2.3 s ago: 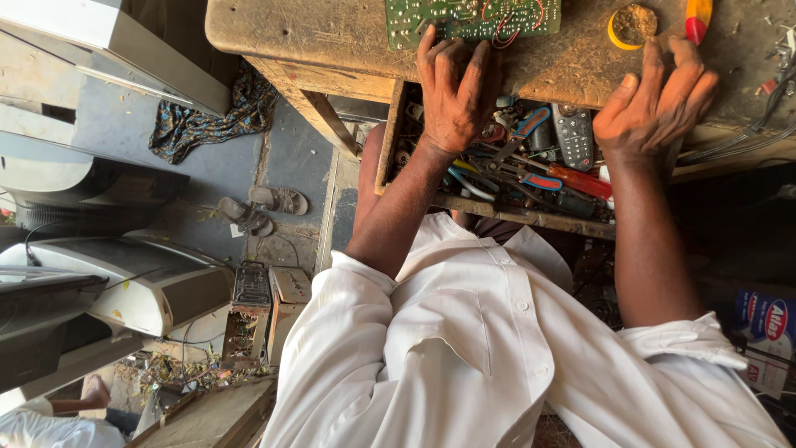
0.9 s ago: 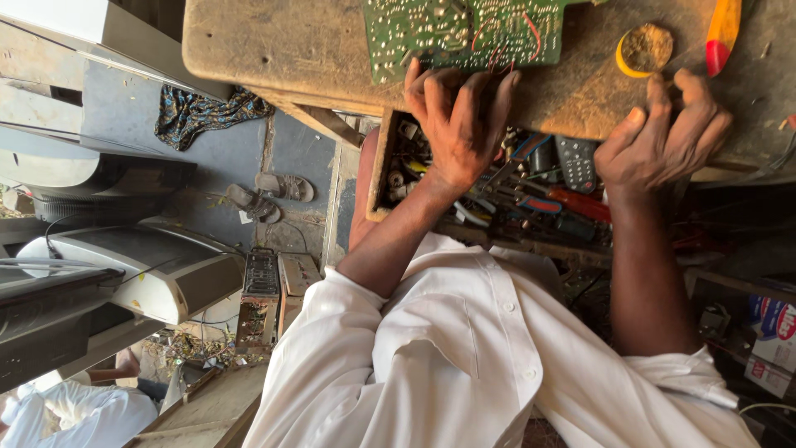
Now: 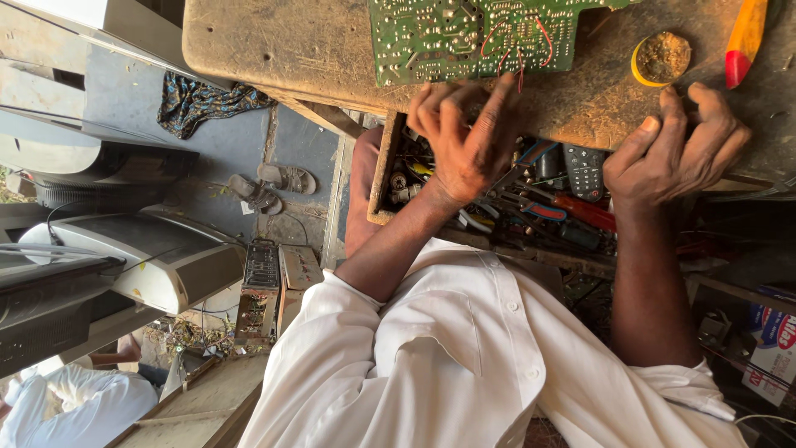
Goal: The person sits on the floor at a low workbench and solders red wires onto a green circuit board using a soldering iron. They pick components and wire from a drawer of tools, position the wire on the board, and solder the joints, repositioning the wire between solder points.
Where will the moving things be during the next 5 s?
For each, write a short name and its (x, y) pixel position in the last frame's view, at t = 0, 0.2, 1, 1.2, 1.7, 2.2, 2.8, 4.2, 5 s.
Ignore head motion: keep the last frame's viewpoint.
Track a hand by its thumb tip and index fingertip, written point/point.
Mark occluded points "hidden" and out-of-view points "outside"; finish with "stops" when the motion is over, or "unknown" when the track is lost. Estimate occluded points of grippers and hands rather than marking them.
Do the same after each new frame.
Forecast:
thin red wire: (522, 70) (521, 69) (520, 71) (519, 69) (519, 68) (518, 67) (515, 67) (530, 46) (515, 70)
left hand: (512, 117)/(509, 78) (508, 108)/(505, 74) (503, 102)/(503, 72) (500, 110)/(506, 76) (503, 98)/(498, 65) (491, 75)/(490, 38) (484, 97)/(484, 52) (518, 97)/(536, 47) (507, 96)/(498, 61)
right hand: (660, 125)/(672, 89) (661, 124)/(673, 89) (656, 127)/(669, 94) (658, 125)/(669, 91) (655, 122)/(666, 89) (650, 124)/(661, 96) (645, 124)/(656, 98) stops

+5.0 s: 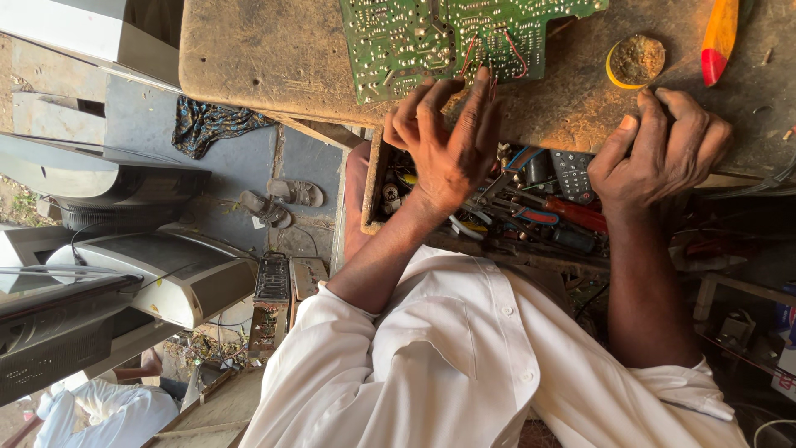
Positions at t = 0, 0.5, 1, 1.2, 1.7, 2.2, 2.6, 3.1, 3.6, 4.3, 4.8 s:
thin red wire: (498, 78) (502, 78) (502, 78) (502, 78) (524, 57) (519, 53) (509, 73) stops
left hand: (495, 104)/(482, 71) (493, 106)/(463, 72) (501, 113)/(465, 77) (505, 113)/(476, 86) (524, 98)/(523, 58) (558, 110)/(531, 61) (516, 113)/(472, 69) (512, 109)/(462, 62) (513, 112)/(457, 64) (480, 121)/(368, 93) (484, 128)/(377, 94)
right hand: (635, 120)/(645, 92) (638, 119)/(647, 95) (642, 119)/(652, 95) (647, 117)/(654, 91) (650, 115)/(657, 90) (647, 115)/(654, 87) (646, 115)/(653, 89) (650, 114)/(657, 88) (650, 114)/(658, 88) (657, 114)/(663, 87) (665, 119)/(673, 89)

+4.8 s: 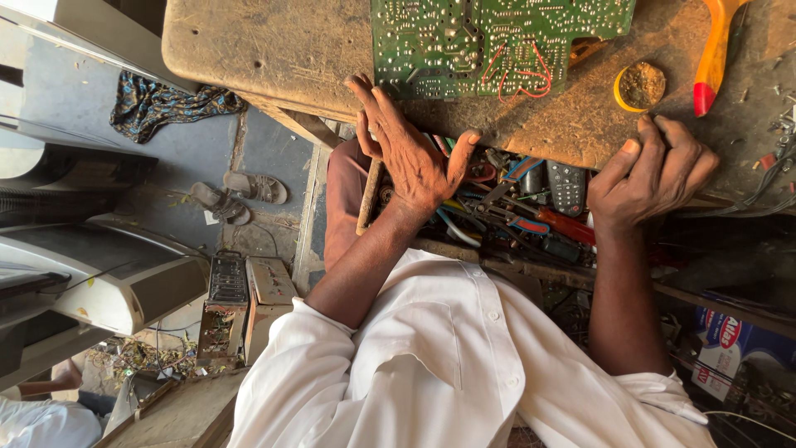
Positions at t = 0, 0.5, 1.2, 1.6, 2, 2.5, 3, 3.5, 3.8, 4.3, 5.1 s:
left hand: (475, 136)/(372, 92) (477, 141)/(378, 96) (563, 301)/(570, 265) (576, 306)/(577, 268) (579, 316)/(562, 275) (581, 312)/(573, 271) (582, 311)/(569, 268) (585, 310)/(571, 266) (584, 310)/(562, 265) (583, 309)/(562, 265) (585, 306)/(575, 264)
right hand: (639, 142)/(645, 116) (641, 154)/(650, 117) (634, 148)/(648, 110) (639, 172)/(651, 132) (641, 186)/(657, 153) (643, 187)/(657, 156) (645, 185)/(658, 154) (647, 183)/(660, 152) stops

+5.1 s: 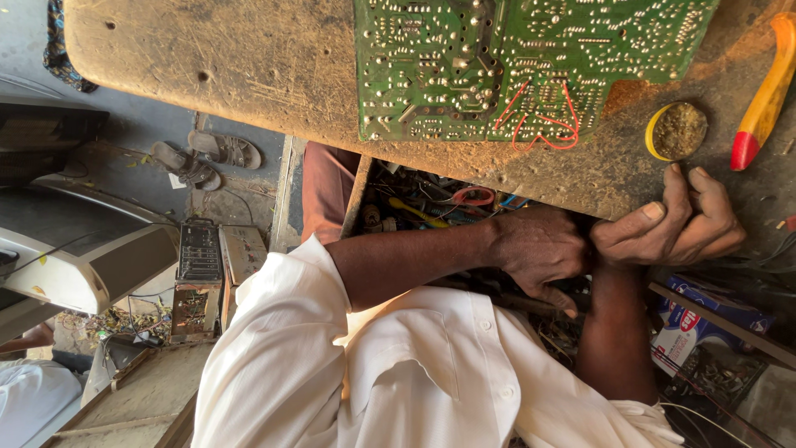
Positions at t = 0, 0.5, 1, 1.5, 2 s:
left hand: (568, 315)/(562, 268) (564, 314)/(559, 269) (560, 309)/(570, 271) (587, 299)/(564, 257) (594, 214)/(579, 263)
right hand: (657, 203)/(674, 167) (651, 201)/(667, 166) (635, 190)/(662, 153) (720, 279)/(730, 267) (564, 248)/(578, 233)

